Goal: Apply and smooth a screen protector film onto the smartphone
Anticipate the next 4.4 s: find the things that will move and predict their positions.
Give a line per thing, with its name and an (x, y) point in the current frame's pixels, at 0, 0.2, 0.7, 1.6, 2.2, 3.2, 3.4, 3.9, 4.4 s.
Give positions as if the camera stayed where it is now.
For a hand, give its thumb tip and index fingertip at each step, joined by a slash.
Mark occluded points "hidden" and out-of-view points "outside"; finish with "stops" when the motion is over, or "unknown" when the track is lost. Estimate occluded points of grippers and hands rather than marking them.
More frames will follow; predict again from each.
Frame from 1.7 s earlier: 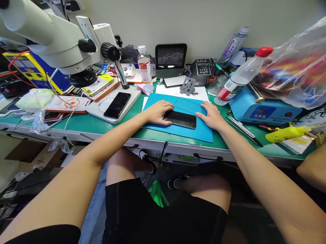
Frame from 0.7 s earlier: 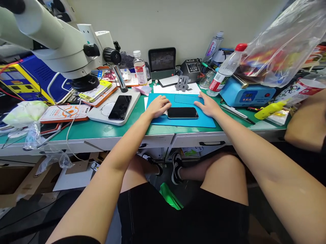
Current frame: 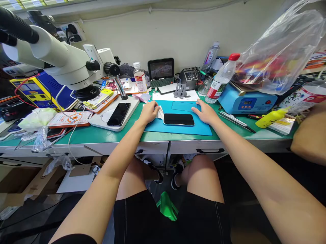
white cleaning wipe: (159, 113) (158, 108) (161, 107) (172, 118) (178, 118) (190, 119) (191, 119) (176, 121) (183, 118)
left hand: (158, 107)/(158, 108) (155, 102)/(156, 102) (162, 108)/(165, 101) (172, 116)/(175, 115) (179, 128)/(181, 114) (192, 136)/(195, 117) (193, 135)/(196, 117) (177, 139)/(180, 118) (184, 135)/(187, 116)
right hand: (191, 108)/(194, 99) (191, 108)/(194, 99) (191, 107)/(194, 99) (190, 108)/(194, 100) (191, 108)/(194, 101) (188, 94)/(184, 90) (189, 93)/(184, 91) (191, 92)/(186, 90) (186, 97)/(184, 100)

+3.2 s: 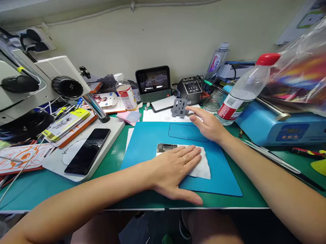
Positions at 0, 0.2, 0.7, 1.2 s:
white cleaning wipe: (196, 163) (199, 162) (173, 163) (185, 159)
left hand: (205, 207)/(205, 156) (207, 205)/(205, 156) (176, 207)/(180, 157) (188, 199)/(190, 153)
right hand: (190, 116)/(184, 108) (191, 116)/(183, 109) (194, 114)/(186, 108) (187, 120)/(185, 125)

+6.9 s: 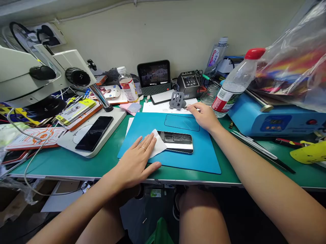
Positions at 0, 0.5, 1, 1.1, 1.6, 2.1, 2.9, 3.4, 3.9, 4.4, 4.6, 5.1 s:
white cleaning wipe: (156, 144) (186, 142) (167, 140) (166, 140) (155, 136) (154, 140) (156, 135) (166, 139) (186, 146) (162, 137) (172, 143) (165, 141)
left hand: (163, 164)/(159, 138) (196, 172)/(191, 137) (166, 158)/(174, 137) (163, 151)/(173, 139) (149, 119)/(153, 124) (150, 118)/(152, 125) (148, 117)/(148, 124) (148, 119)/(147, 126) (150, 137)/(159, 130) (148, 129)/(155, 129) (149, 128)/(155, 129) (150, 126)/(155, 129)
right hand: (188, 105)/(186, 111) (186, 106)/(184, 111) (179, 113)/(178, 117) (174, 122)/(173, 124) (163, 165)/(150, 136) (161, 169)/(149, 143) (156, 157)/(151, 138) (166, 152)/(160, 144) (186, 164)/(181, 146) (153, 149)/(156, 136) (163, 156)/(164, 142) (156, 155)/(159, 139)

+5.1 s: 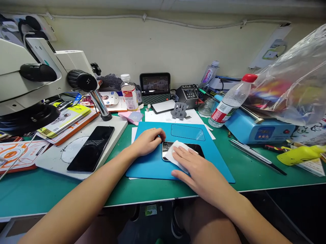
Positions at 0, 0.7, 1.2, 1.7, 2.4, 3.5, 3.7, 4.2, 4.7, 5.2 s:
white cleaning wipe: (178, 154) (182, 155) (206, 167) (190, 149) (167, 154) (169, 156) (175, 155) (192, 147) (165, 146) (174, 156)
left hand: (159, 138)/(164, 141) (161, 137)/(165, 140) (163, 137)/(165, 140) (167, 134)/(165, 141) (162, 128)/(167, 132) (157, 123)/(164, 126) (157, 124)/(164, 127) stops
right hand: (171, 170)/(170, 152) (179, 174)/(175, 156) (198, 192)/(197, 160) (170, 165)/(186, 144) (150, 192)/(157, 155) (151, 173)/(162, 144) (164, 170)/(169, 144) (185, 162)/(187, 140) (152, 158)/(164, 135) (160, 177)/(168, 146)

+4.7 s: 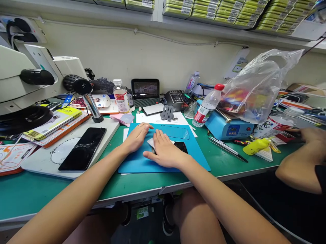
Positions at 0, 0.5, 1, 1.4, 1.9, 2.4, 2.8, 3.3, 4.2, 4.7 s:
white cleaning wipe: (154, 143) (162, 151) (178, 163) (164, 151) (152, 141) (172, 142) (147, 145) (173, 154) (147, 142) (170, 142)
right hand: (142, 153)/(153, 134) (150, 169)/(157, 144) (172, 192)/(172, 154) (155, 173)/(158, 144) (146, 151)/(151, 133) (166, 155)/(168, 135) (138, 162)/(145, 135) (167, 178)/(167, 146) (141, 153)/(143, 132) (169, 155)/(165, 135)

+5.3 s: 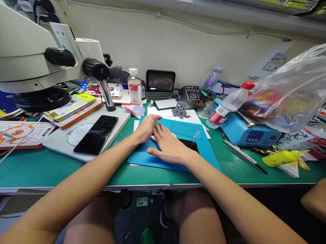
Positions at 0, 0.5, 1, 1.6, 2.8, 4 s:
white cleaning wipe: (157, 138) (185, 142) (163, 146) (169, 148) (165, 141) (170, 150)
right hand: (146, 152)/(152, 128) (179, 151)/(181, 130) (149, 157)/(154, 132) (150, 168)/(160, 141) (155, 158)/(163, 135) (157, 175)/(163, 143)

